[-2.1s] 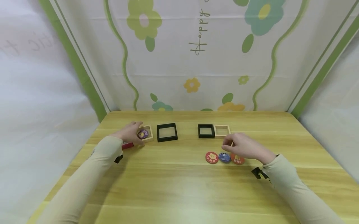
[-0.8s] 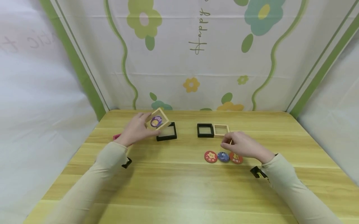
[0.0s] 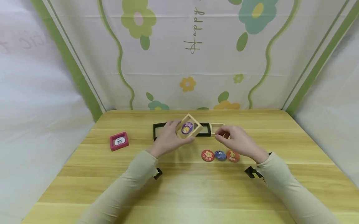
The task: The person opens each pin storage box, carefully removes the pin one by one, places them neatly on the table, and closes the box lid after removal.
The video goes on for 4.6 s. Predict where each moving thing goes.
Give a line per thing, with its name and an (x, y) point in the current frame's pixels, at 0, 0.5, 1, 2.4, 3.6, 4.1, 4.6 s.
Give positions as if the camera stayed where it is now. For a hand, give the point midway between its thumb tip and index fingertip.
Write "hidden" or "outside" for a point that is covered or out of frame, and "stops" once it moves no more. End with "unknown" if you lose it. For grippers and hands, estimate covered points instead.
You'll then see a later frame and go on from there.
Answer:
large beige pin box: (188, 128) (199, 130) (201, 131) (201, 134) stops
purple round pin: (187, 128) (198, 130) (200, 131) (200, 134) stops
left hand: (188, 130) (200, 131) (202, 132) (202, 135) stops
right hand: (215, 139) (211, 139) (210, 139) (208, 138) stops

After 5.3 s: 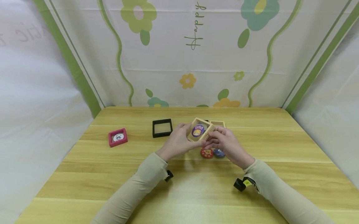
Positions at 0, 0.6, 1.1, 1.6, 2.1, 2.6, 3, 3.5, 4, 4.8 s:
large beige pin box: (200, 131) (200, 131) (201, 130) (200, 129) (200, 128) (199, 129) (198, 129) (196, 128) (194, 127) (190, 129)
purple round pin: (198, 131) (199, 131) (199, 130) (199, 130) (199, 128) (201, 129) (198, 129) (197, 130) (196, 131) (191, 135)
left hand: (201, 134) (201, 134) (200, 132) (199, 131) (198, 127) (195, 122) (195, 122) (191, 120) (187, 117) (182, 116)
right hand: (207, 133) (207, 134) (208, 135) (208, 133) (209, 132) (209, 133) (207, 134) (207, 135) (205, 135) (203, 142)

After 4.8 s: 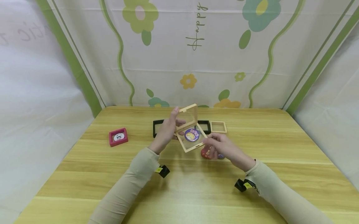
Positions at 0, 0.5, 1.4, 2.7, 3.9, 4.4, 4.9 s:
large beige pin box: (190, 129) (192, 134) (196, 139) (196, 138) (189, 134) (181, 128) (177, 124)
purple round pin: (192, 135) (194, 139) (198, 144) (199, 145) (204, 136) (202, 142) (195, 144)
left hand: (182, 116) (186, 119) (191, 119) (192, 120) (185, 119) (176, 114) (170, 110)
right hand: (204, 143) (208, 138) (202, 146) (203, 145) (208, 138) (205, 142) (197, 142)

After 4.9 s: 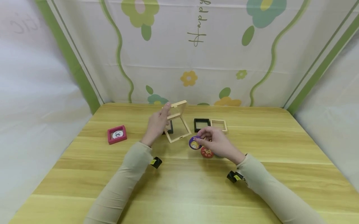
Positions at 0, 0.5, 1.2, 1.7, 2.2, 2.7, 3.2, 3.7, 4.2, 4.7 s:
large beige pin box: (177, 123) (175, 122) (177, 122) (177, 121) (178, 122) (177, 121) (178, 122) (180, 117) (185, 117) (185, 118)
purple round pin: (195, 143) (193, 150) stops
left hand: (170, 108) (168, 106) (170, 107) (171, 108) (171, 106) (169, 105) (170, 106) (175, 98) (185, 98) (186, 100)
right hand: (197, 141) (192, 147) (192, 148) (193, 148) (193, 148) (198, 139) (210, 138) (217, 138) (219, 137) (218, 141)

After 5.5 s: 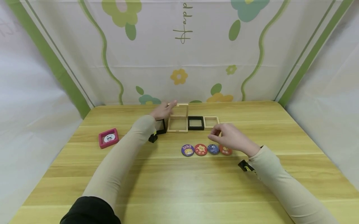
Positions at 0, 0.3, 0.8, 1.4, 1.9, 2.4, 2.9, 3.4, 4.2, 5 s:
left hand: (176, 102) (176, 103) (177, 108) (176, 114) (177, 117) (178, 123) (179, 125) (180, 129) stops

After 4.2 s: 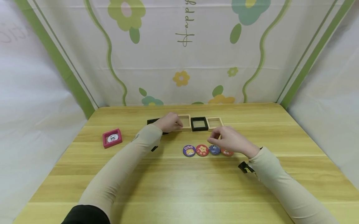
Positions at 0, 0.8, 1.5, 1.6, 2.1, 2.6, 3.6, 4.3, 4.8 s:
pink box with white pin: (112, 138) (112, 138) (112, 138) (112, 138) (112, 138) (112, 138) (113, 137) (114, 138) (118, 130)
left hand: (182, 129) (182, 129) (183, 130) (183, 130) (176, 134) (161, 137) (116, 139) (114, 137) (119, 131)
right hand: (210, 143) (210, 143) (210, 144) (210, 144) (209, 141) (209, 137) stops

